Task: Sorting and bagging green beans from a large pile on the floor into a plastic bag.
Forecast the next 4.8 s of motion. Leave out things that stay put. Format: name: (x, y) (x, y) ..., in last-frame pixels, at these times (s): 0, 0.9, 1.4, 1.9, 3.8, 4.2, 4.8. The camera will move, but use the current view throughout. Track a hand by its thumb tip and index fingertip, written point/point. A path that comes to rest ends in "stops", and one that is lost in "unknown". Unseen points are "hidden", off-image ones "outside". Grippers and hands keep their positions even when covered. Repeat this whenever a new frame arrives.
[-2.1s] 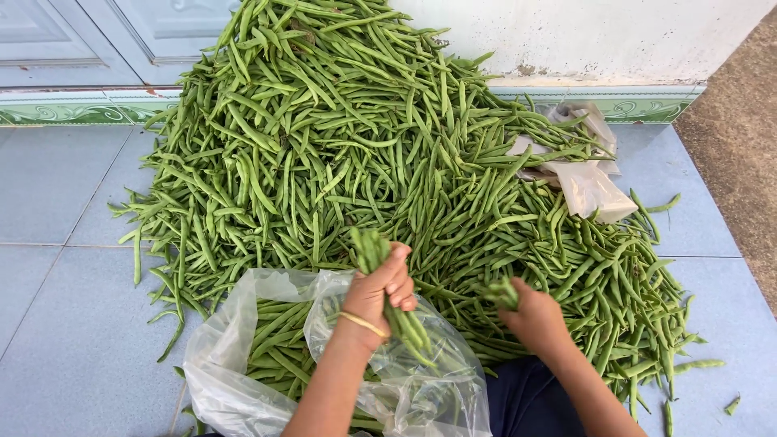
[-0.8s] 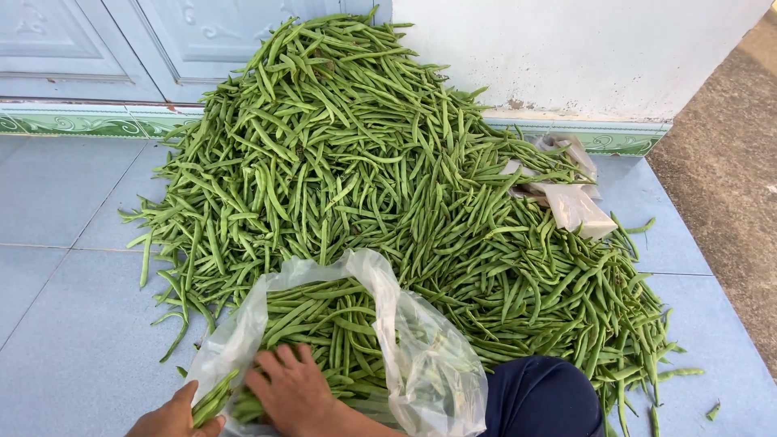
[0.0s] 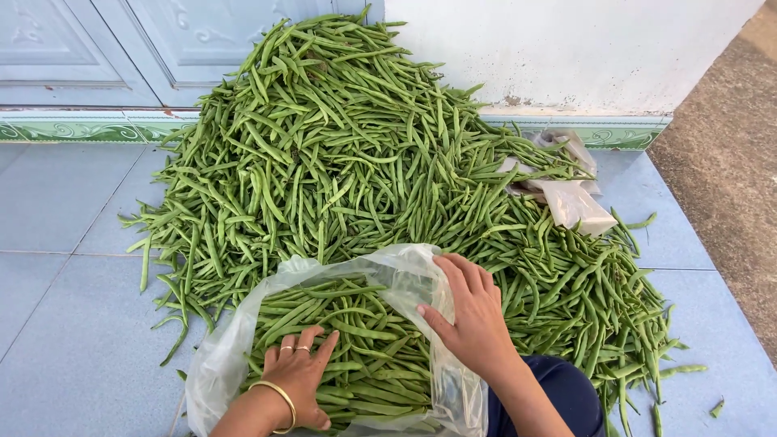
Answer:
bunch of green beans: hidden (528, 242) (540, 281) (539, 277) hidden (726, 405) (568, 273)
left hand: (320, 426)/(333, 331) (417, 222)/(402, 208) (454, 246)/(442, 235) (468, 190)/(436, 193) (473, 291)/(469, 273) (489, 278)/(482, 271) (505, 288)/(492, 282)
right hand: (421, 308)/(436, 258) (530, 224)/(531, 221) (542, 281)/(546, 274) (537, 283)/(554, 269) unknown

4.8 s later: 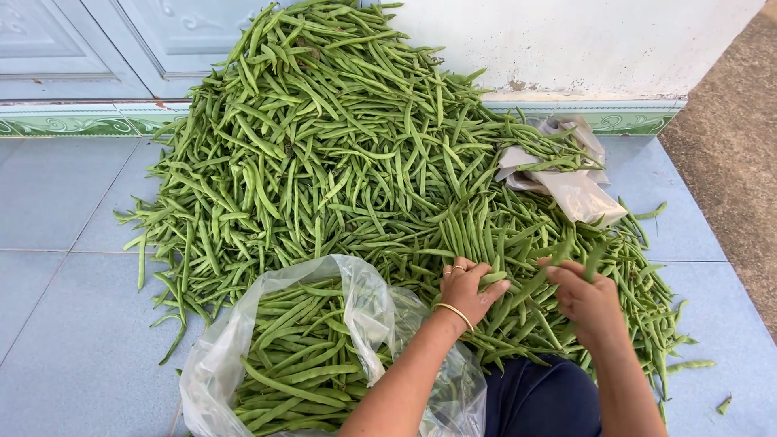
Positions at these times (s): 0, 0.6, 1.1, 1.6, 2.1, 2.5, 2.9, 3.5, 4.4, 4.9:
bunch of green beans: (571, 269) (562, 297) (553, 311) (691, 365) (723, 402) (727, 409) (724, 409) (722, 409) (717, 407) (728, 400)
bunch of green beans: (474, 269) (473, 272) (492, 299) (553, 310) (588, 364) (581, 356) (568, 351) (567, 348) (563, 346) (593, 378)
left hand: (505, 284)/(491, 278) (479, 274)/(488, 269) (511, 296)/(509, 297) (606, 300)/(574, 306) (610, 379)/(595, 391) (614, 370)/(619, 373) (604, 373)/(611, 363) (604, 366)/(608, 363) (592, 370)/(603, 362) (603, 390)/(593, 395)
right hand: (552, 273)/(551, 265) (545, 308)/(544, 305) (530, 324)/(537, 321) (695, 331)/(676, 325) (723, 365)/(707, 363) (723, 373)/(703, 367) (715, 372)/(703, 369) (710, 373)/(698, 372) (702, 370)/(693, 371) (712, 364)/(700, 363)

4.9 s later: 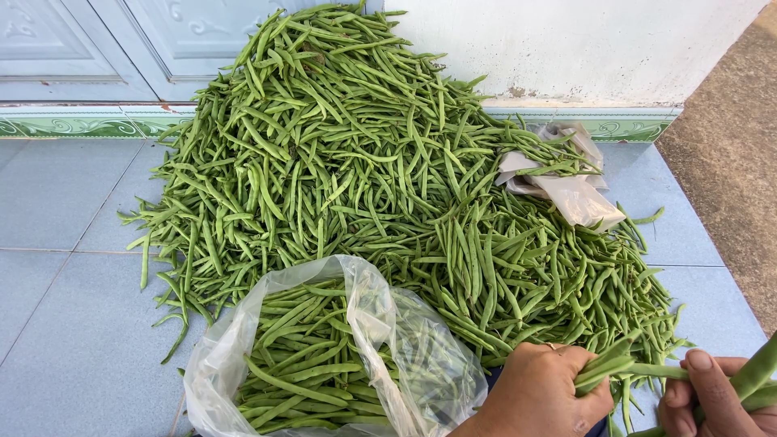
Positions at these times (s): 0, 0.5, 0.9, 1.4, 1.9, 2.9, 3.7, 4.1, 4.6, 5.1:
bunch of green beans: (722, 398) (717, 387) (683, 367) (521, 361) (625, 384) (654, 392) (549, 359) (587, 343) (634, 356) (752, 414)
bunch of green beans: (589, 374) (585, 375) (553, 342) (485, 322) (485, 288) (447, 317) (467, 313) (466, 304) (452, 280) (468, 317)
left hand: (598, 386)/(589, 391) (604, 393)/(598, 378) (573, 354)/(574, 374) (502, 325)/(497, 322) (499, 285)/(500, 286) (466, 302)/(463, 304) (477, 308)/(476, 307) (470, 313)/(468, 312) (469, 278)/(468, 276) (473, 329)/(470, 322)
right hand: (706, 362)/(695, 362) (693, 353)/(681, 365) (694, 322)/(674, 333) (516, 377)/(520, 363) (602, 373)/(585, 363) (631, 389)/(615, 390) (535, 326)/(539, 342) (572, 306)/(563, 333) (591, 353)/(591, 373) (700, 399)/(704, 410)

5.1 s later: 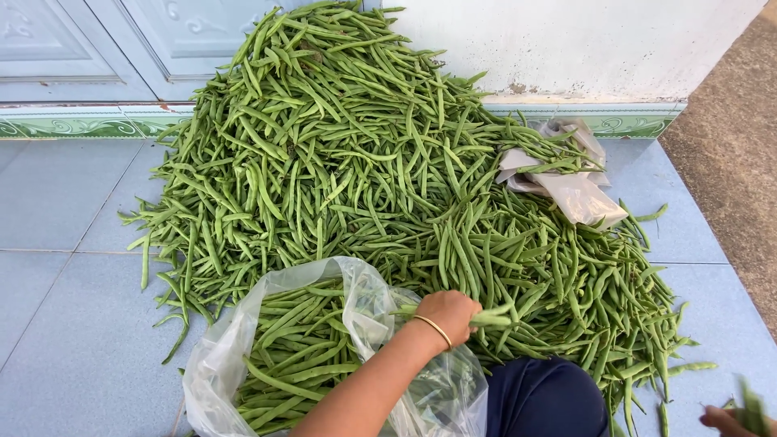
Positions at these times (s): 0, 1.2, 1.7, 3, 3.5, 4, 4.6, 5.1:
bunch of green beans: (753, 413) (600, 315) (499, 279) (505, 337) (610, 354) (539, 318) (565, 355) (482, 264)
bunch of green beans: (467, 317) (444, 245) (444, 252) (440, 256) (438, 264) (451, 250) (430, 249) (423, 244)
left hand: (473, 329)/(470, 322) (456, 261)/(445, 263) (459, 259)/(442, 249) (459, 254)/(443, 265) (443, 251)/(454, 260) (452, 248)/(447, 251) (444, 246)/(434, 254) (444, 245)/(428, 244)
right hand: (700, 398)/(705, 409) (589, 293)/(587, 304) (494, 286)/(503, 276) (494, 307)/(491, 313) (614, 316)/(605, 315) (531, 294)/(535, 307) (563, 314)/(558, 305) (480, 276)/(488, 275)

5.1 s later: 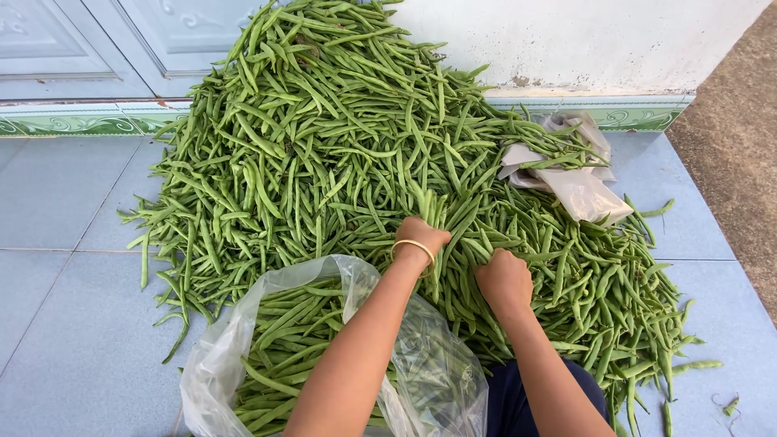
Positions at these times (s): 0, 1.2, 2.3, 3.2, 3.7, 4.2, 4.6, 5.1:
bunch of green beans: (488, 257) (425, 350) hidden hidden hidden hidden hidden hidden
bunch of green beans: (429, 237) (387, 350) (391, 338) hidden hidden hidden hidden hidden
bunch of green beans: hidden hidden hidden hidden (523, 302) (538, 312) (563, 278) (624, 297)
left hand: (450, 238)/(433, 237) (402, 340)/(414, 327) (378, 343)/(408, 318) (430, 270)/(430, 268) (453, 232)/(429, 225) (465, 261)/(462, 239) (489, 302)/(495, 269) (531, 265)/(526, 260)
right hand: (487, 270)/(495, 269) (402, 297)/(396, 294) (493, 349)/(477, 350) (495, 311)/(497, 297) (521, 319)/(524, 307) (541, 317)/(534, 304) (546, 282)/(552, 267) (671, 283)/(645, 280)

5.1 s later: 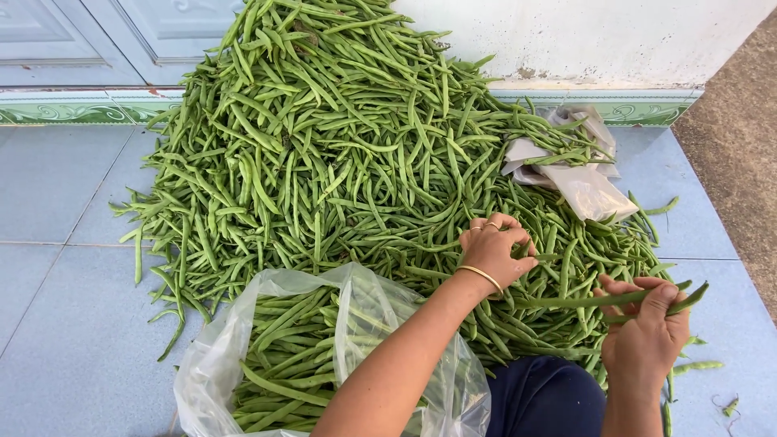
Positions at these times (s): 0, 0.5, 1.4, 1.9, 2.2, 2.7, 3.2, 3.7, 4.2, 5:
bunch of green beans: (625, 299) (531, 316) (561, 309) (534, 368) (533, 364) (520, 355) (475, 345) (545, 363) stops
bunch of green beans: (516, 255) (499, 279) (490, 297) (444, 247) (460, 257) (456, 238) (443, 289) (470, 256) (453, 269) (468, 272)
left hand: (531, 264)/(526, 259) (518, 283)/(523, 267) (504, 310)/(516, 281) (464, 239)/(434, 201) (476, 273)/(482, 276) (466, 240)/(472, 224) (445, 298)/(450, 295) (480, 258)/(474, 251) (457, 274)/(463, 269) (486, 279)/(487, 280)
right hand: (675, 286)/(647, 281) (524, 285)/(517, 287) (583, 290)/(562, 296) (563, 321)/(550, 317) (559, 316)/(546, 311) (515, 324)/(501, 314) (471, 300)/(467, 305) (570, 327)/(561, 323) stops

